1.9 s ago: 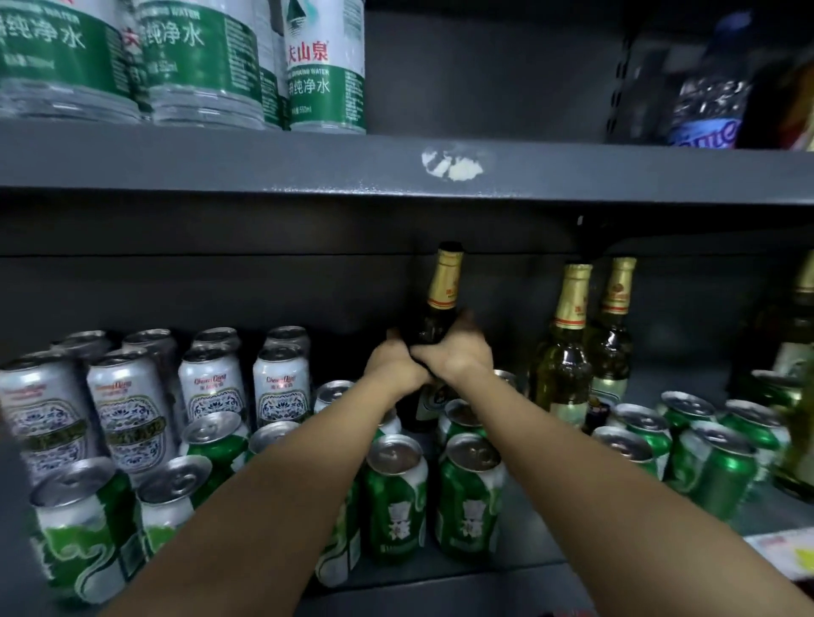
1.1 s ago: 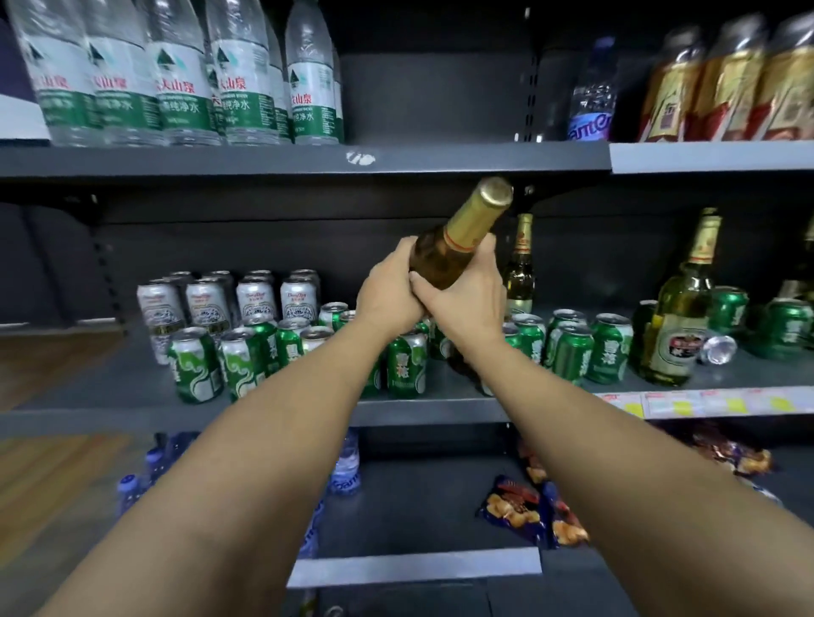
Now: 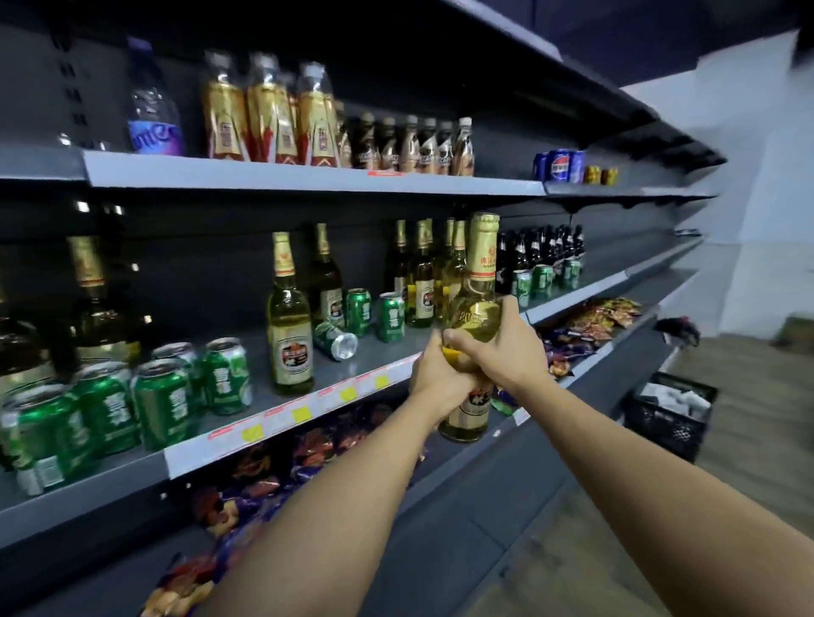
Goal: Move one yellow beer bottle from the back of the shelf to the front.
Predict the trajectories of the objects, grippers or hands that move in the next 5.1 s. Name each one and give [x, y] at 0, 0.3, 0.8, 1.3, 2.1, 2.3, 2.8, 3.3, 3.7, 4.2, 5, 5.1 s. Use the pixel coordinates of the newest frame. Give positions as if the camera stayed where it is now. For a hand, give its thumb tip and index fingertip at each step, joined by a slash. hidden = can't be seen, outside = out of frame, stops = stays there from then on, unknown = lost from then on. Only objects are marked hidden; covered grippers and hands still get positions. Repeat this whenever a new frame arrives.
yellow beer bottle: [472, 333] [491, 304] [442, 278] [429, 284] [430, 284] [430, 284] [431, 283] [428, 283] [400, 276] [371, 277] [382, 271] [382, 271]
green beer can: [390, 317] [390, 317] [390, 317] [390, 317] [387, 322] [369, 325] stops
green beer can: [359, 310] [359, 310] [359, 310] [359, 310] [359, 310] [359, 310] [359, 310] [367, 319] [367, 321] [368, 326] [371, 319] [372, 317]
left hand: [493, 373]/[462, 337] [508, 342]/[471, 312] [445, 297]/[429, 285] [437, 299]/[420, 288] [395, 306]/[380, 294] [371, 305]/[361, 296] [376, 290]/[353, 289] [374, 303]/[359, 297] [370, 299]/[357, 296] [364, 301]/[354, 298] [382, 307]/[356, 295] [385, 303]/[355, 293]
right hand: [440, 331]/[483, 312] [469, 309]/[503, 291] [426, 281]/[448, 262] [416, 283]/[435, 266] [417, 284]/[436, 265] [418, 283]/[436, 266] [418, 283]/[438, 267] [415, 284]/[434, 269] [388, 280]/[406, 263] [358, 276]/[377, 264] [428, 232]/[434, 225] [457, 229]/[465, 220]

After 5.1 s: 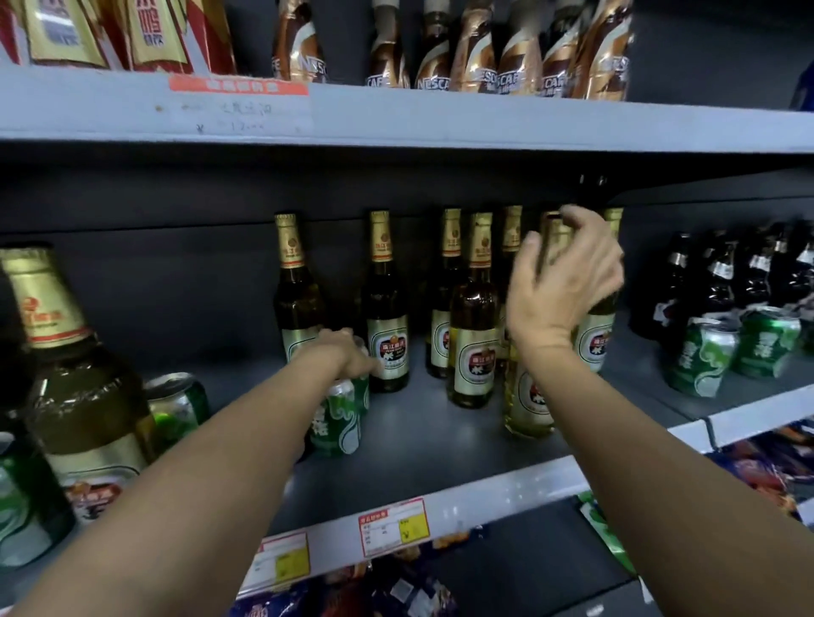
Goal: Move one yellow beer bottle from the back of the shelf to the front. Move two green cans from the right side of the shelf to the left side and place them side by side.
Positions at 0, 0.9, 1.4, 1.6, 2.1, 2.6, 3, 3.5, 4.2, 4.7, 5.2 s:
yellow beer bottle: [532, 363] [442, 341] [407, 327] [409, 327] [409, 335] [412, 331] [407, 330] stops
green beer can: [334, 420] [334, 420] [334, 420] [336, 421] [341, 440] [317, 444] [321, 444] [314, 464] [18, 615] outside outside
green beer can: [360, 385] [357, 371] [349, 369] [349, 369] [349, 369] [349, 369] [349, 369] [349, 369] [349, 369] hidden hidden
left hand: [386, 364]/[349, 332] [374, 354]/[349, 334] [351, 340]/[326, 345] [379, 385]/[332, 350] [368, 410]/[321, 370] [346, 416]/[307, 376] [352, 417]/[317, 381] [345, 424]/[303, 386] [30, 514]/outside unknown
right hand: [536, 239]/[566, 217] [417, 337]/[465, 319] [380, 323]/[430, 310] [384, 328]/[438, 304] [419, 384]/[433, 348] [400, 387]/[445, 353] [398, 387]/[425, 367] [418, 416]/[446, 384] outside/[52, 409] outside outside

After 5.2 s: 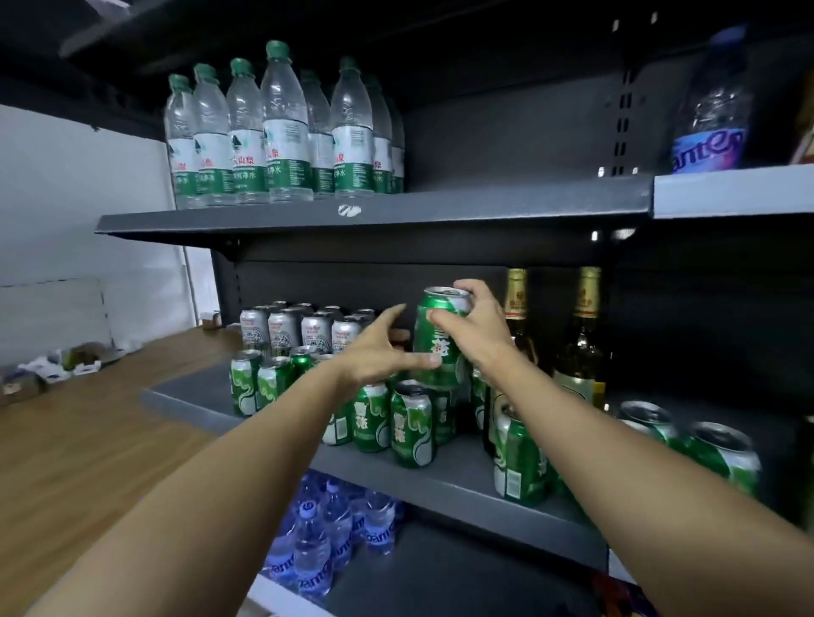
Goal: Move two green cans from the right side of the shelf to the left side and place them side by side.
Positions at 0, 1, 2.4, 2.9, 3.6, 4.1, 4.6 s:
yellow beer bottle: [515, 343] [506, 366] [458, 355] [429, 382] outside outside outside
green beer can: [441, 337] [457, 346] hidden hidden [452, 368] stops
left hand: [443, 363]/[412, 313] [467, 362]/[450, 321] [473, 391]/[453, 353] [442, 422]/[449, 384] outside outside outside
right hand: [429, 309]/[451, 281] [500, 308]/[505, 323] [435, 301]/[450, 303] [417, 299]/[442, 302] outside outside outside

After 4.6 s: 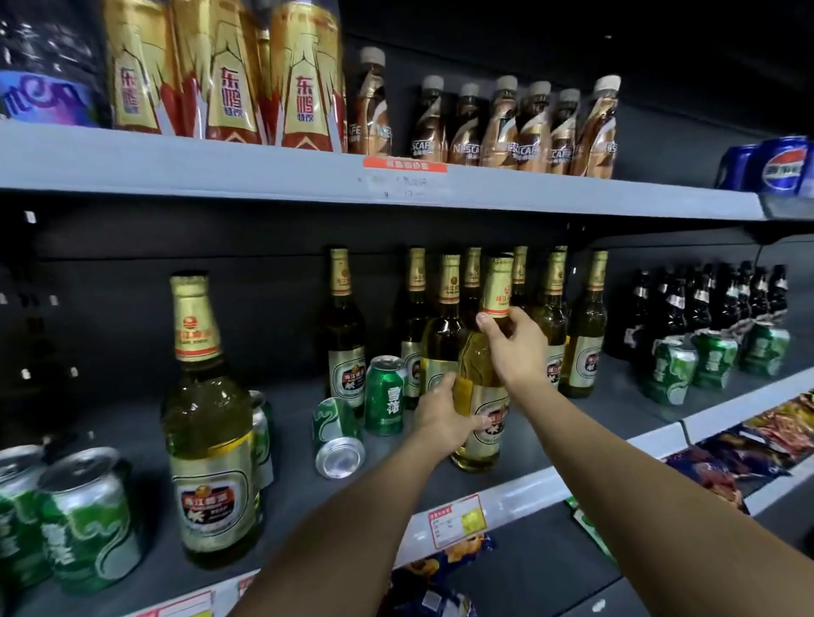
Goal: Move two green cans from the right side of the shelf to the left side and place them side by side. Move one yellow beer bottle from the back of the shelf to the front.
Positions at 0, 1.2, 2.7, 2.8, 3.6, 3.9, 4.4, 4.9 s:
yellow beer bottle: outside outside outside outside outside outside [94, 372] [154, 370]
green beer can: [385, 394] [380, 413] [424, 439] [424, 439] hidden hidden hidden hidden
green beer can: [337, 438] [342, 422] [357, 495] [347, 523] [281, 464] hidden hidden hidden
left hand: [492, 422]/[464, 378] [366, 441]/[330, 408] [338, 428]/[322, 420] [308, 450]/[297, 439] outside outside outside outside
right hand: [476, 309]/[495, 309] [367, 388]/[380, 344] [350, 402]/[335, 356] [305, 422]/[284, 371] outside outside [68, 318]/[101, 307] [140, 318]/[173, 308]

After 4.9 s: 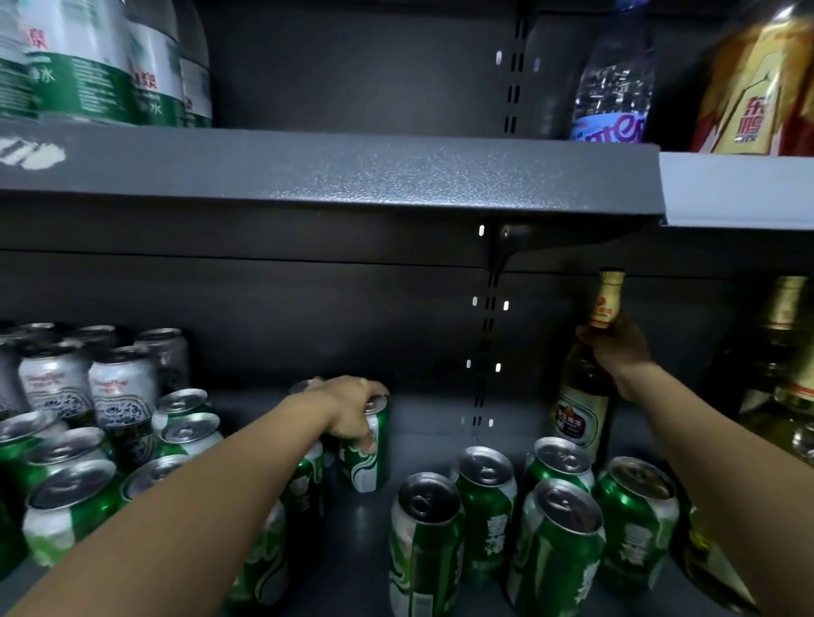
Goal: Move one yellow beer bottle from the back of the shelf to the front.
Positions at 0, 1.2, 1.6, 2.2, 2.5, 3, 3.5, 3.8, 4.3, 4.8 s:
green beer can: [305, 394] [322, 412] [322, 407] [318, 408] [319, 406] [314, 410] [306, 414] [303, 396] [302, 415] [305, 427]
green beer can: [365, 445] [400, 423] [394, 420] [358, 415] [358, 413] [348, 413] [343, 411] [333, 406] stops
green beer can: [304, 483] [304, 483] [304, 483] [304, 483] [304, 483] [304, 483] [304, 483] [304, 483] [390, 426] [408, 417]
left hand: [374, 446]/[387, 385] [329, 400]/[325, 374] [327, 399]/[320, 373] [325, 398]/[316, 364] [325, 398]/[316, 362] [326, 400]/[312, 364] [317, 401]/[303, 364] [296, 375]/[286, 352] [296, 379]/[302, 366] [325, 375]/[352, 368]
right hand: [575, 330]/[590, 323] [402, 405]/[402, 382] [381, 399]/[391, 368] [357, 394]/[367, 360] [355, 394]/[370, 358] [350, 391]/[363, 368] [345, 387]/[355, 358] [316, 458]/[283, 416] [375, 408]/[395, 384] [395, 406]/[418, 373]

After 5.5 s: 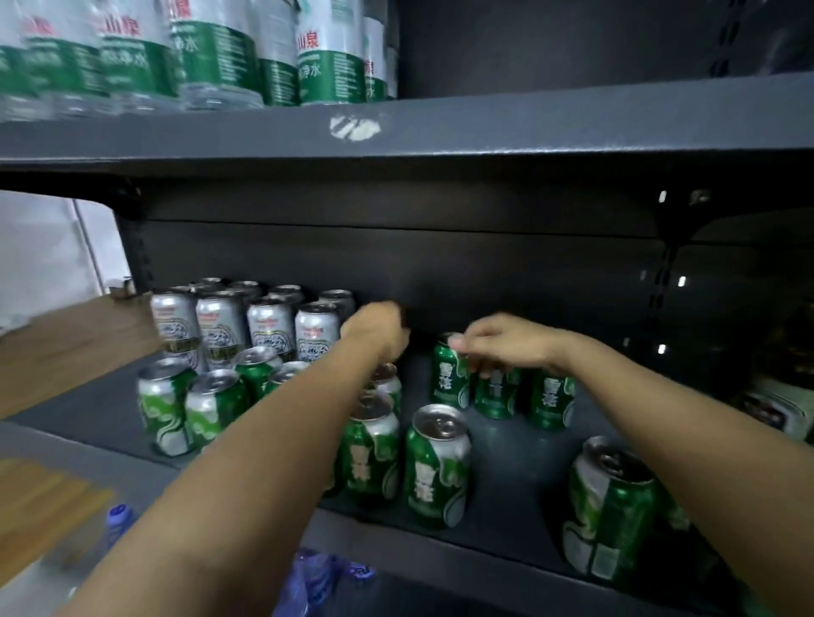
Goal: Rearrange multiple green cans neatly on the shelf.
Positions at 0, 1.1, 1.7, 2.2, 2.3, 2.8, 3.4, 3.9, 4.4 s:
green beer can: [438, 464] [630, 400] [611, 404] [617, 397] [613, 385] stops
green beer can: [608, 509] [608, 509] [608, 509] [608, 509] [608, 509] [576, 479] [510, 408] [542, 416] [545, 422]
green beer can: [666, 479] [666, 479] [666, 479] [666, 479] [663, 486] [638, 458] [635, 430] stops
left hand: [404, 326]/[391, 318] [564, 381]/[557, 335] [546, 375]/[553, 344] [594, 353]/[575, 357] [633, 360]/[591, 380] [610, 474]/[580, 419] [527, 400]/[522, 361] [579, 406]/[546, 358] [581, 414]/[553, 358]
right hand: [444, 338]/[459, 359] [629, 394]/[627, 346] [616, 392]/[610, 345] [614, 378]/[622, 377] [657, 461]/[626, 410] [622, 429]/[636, 400] [623, 403]/[648, 377] stops

